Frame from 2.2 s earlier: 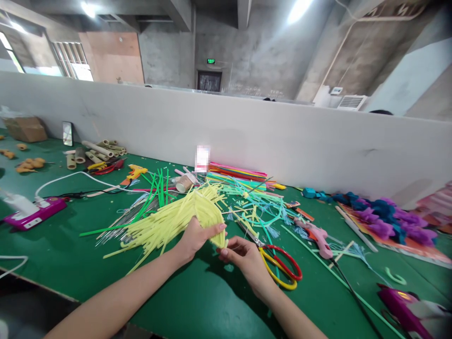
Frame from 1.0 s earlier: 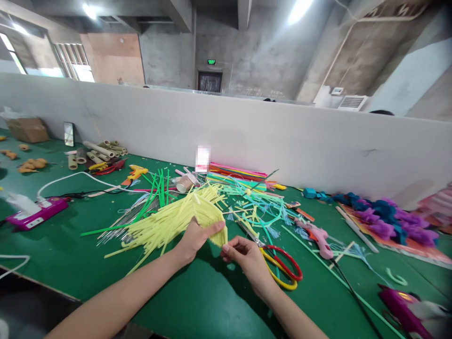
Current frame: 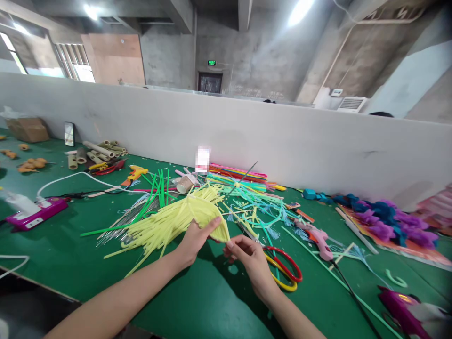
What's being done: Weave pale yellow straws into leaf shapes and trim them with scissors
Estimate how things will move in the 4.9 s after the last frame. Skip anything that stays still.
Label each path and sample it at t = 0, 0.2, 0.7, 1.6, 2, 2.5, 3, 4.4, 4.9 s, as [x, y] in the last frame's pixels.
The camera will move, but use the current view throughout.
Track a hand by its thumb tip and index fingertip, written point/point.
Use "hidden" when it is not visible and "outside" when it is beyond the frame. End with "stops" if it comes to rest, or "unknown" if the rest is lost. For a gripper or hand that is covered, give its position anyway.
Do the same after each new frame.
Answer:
pale yellow woven leaf on green stem: [212, 221] [212, 222] [212, 223] [203, 212] [203, 213] [203, 213] [201, 210] hidden [207, 219]
scissors with red and yellow handles: [270, 257] [270, 257] [270, 257] [270, 257] [265, 253] [264, 251] [280, 236] [246, 257] [241, 257]
left hand: [220, 219]/[218, 218] [219, 219]/[218, 218] [216, 215]/[217, 210] [203, 204]/[210, 208] [203, 205]/[208, 210] [203, 205]/[207, 209] [202, 204]/[211, 206] unknown
right hand: [229, 242]/[227, 248] [228, 243]/[223, 245] [226, 244]/[226, 250] [240, 238]/[238, 241] [272, 256]/[269, 254] [276, 265]/[264, 245] [268, 243]/[278, 226] [241, 265]/[244, 248] [237, 264]/[240, 251]

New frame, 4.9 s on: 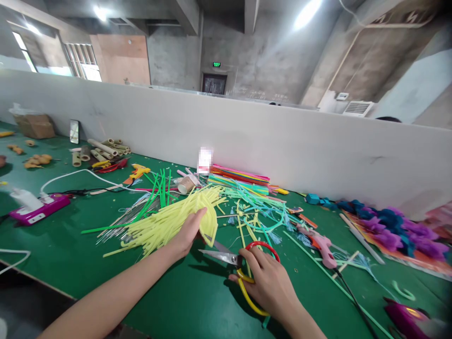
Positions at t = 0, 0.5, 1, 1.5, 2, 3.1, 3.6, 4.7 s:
pale yellow woven leaf on green stem: [208, 221] [208, 221] [208, 222] [208, 223] [209, 223] [199, 208] [202, 207] [213, 223]
scissors with red and yellow handles: [242, 263] [241, 262] [240, 263] [239, 266] [236, 271] [285, 246] [255, 248] [274, 263]
left hand: [207, 209]/[212, 217] [208, 209]/[213, 218] [209, 210]/[215, 220] [209, 211]/[215, 221] [209, 212]/[217, 217] [197, 201]/[206, 209] [210, 209]/[213, 209] [226, 230]/[229, 230]
right hand: [237, 269]/[240, 255] [236, 270]/[241, 254] [235, 272]/[238, 256] [234, 277]/[238, 260] [227, 277]/[238, 270] [274, 242]/[286, 243] [257, 255]/[256, 246] [249, 229]/[243, 236]

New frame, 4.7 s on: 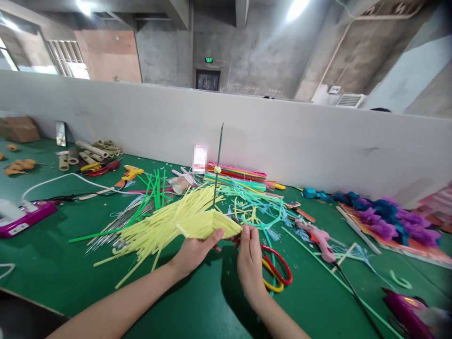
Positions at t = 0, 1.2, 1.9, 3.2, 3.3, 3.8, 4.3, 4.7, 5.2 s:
pale yellow woven leaf on green stem: [209, 224] [209, 235] [210, 236] [233, 236] [233, 233] [219, 218] [208, 221] [209, 220] [210, 218]
scissors with red and yellow handles: [268, 261] [268, 261] [268, 261] [268, 261] [268, 261] [253, 250] [247, 240] [257, 223] [232, 252]
left hand: [222, 231]/[226, 230] [228, 239]/[233, 238] [229, 240]/[234, 242] [213, 221]/[222, 213] [214, 222]/[221, 212] [208, 214]/[209, 202] [197, 203]/[190, 192] [193, 202]/[190, 193] [189, 199]/[195, 191]

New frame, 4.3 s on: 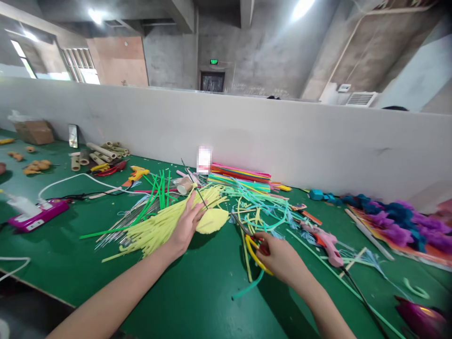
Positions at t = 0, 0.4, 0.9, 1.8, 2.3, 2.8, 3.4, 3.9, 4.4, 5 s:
pale yellow woven leaf on green stem: [212, 221] [213, 220] [214, 218] [215, 231] [218, 231] [213, 231] [215, 234] [216, 235] [221, 232] [221, 207]
scissors with red and yellow handles: [251, 241] [260, 225] [234, 252] [223, 259] [223, 259] [222, 258] [219, 258] [219, 260] [230, 247] [251, 232]
left hand: [201, 203]/[194, 192] [197, 202]/[194, 193] [193, 199]/[199, 192] [189, 201]/[208, 197] [195, 202]/[208, 197] [201, 205]/[206, 199] [203, 207]/[207, 200] [204, 207]/[208, 200] [205, 208]/[209, 200] [206, 214]/[192, 189]
right hand: [261, 252]/[254, 238] [252, 236]/[260, 216] [223, 261]/[234, 241] [211, 273]/[224, 249] [212, 268]/[224, 250] [219, 267]/[227, 255] [222, 262]/[228, 258] [224, 259]/[229, 258] [234, 243]/[239, 242] [243, 233]/[242, 233]

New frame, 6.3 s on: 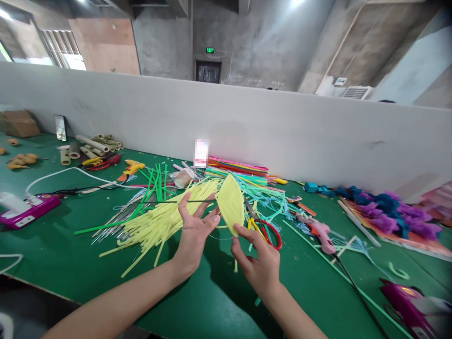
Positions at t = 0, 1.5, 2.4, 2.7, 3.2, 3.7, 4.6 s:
pale yellow woven leaf on green stem: [230, 202] [227, 211] [221, 203] [220, 201] [222, 204] [216, 201] [217, 202]
left hand: [218, 216]/[195, 195] [222, 221]/[224, 225] [221, 219]/[224, 210] [222, 219]/[223, 210] [225, 223]/[226, 218] [218, 213]/[220, 213] [222, 219]/[224, 218]
right hand: [237, 240]/[236, 229] [234, 248]/[234, 235] [237, 234]/[237, 227] [233, 234]/[229, 240] [232, 234]/[235, 245] [233, 231]/[225, 240] [234, 231]/[233, 235]

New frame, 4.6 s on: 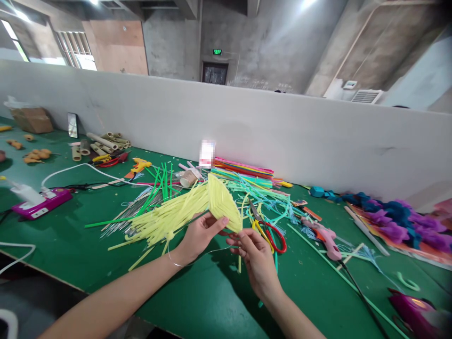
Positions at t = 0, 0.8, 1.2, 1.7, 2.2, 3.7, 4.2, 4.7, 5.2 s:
pale yellow woven leaf on green stem: [223, 202] [226, 202] [239, 195] [237, 181] [248, 210] [244, 234] [242, 234] [241, 217] [176, 210]
left hand: [229, 219]/[230, 218] [226, 215]/[232, 208] [221, 216]/[231, 222] [219, 207]/[221, 217] [219, 219]/[218, 218] [223, 231]/[219, 234] [223, 230]/[220, 232] [216, 217]/[223, 213] [192, 207]/[201, 205]
right hand: [240, 232]/[239, 235] [246, 229]/[241, 232] [258, 225]/[253, 227] [253, 221]/[243, 220] [269, 216]/[250, 214] [259, 217]/[244, 215] [250, 222]/[244, 220] [254, 218]/[246, 220] [254, 219]/[242, 221]

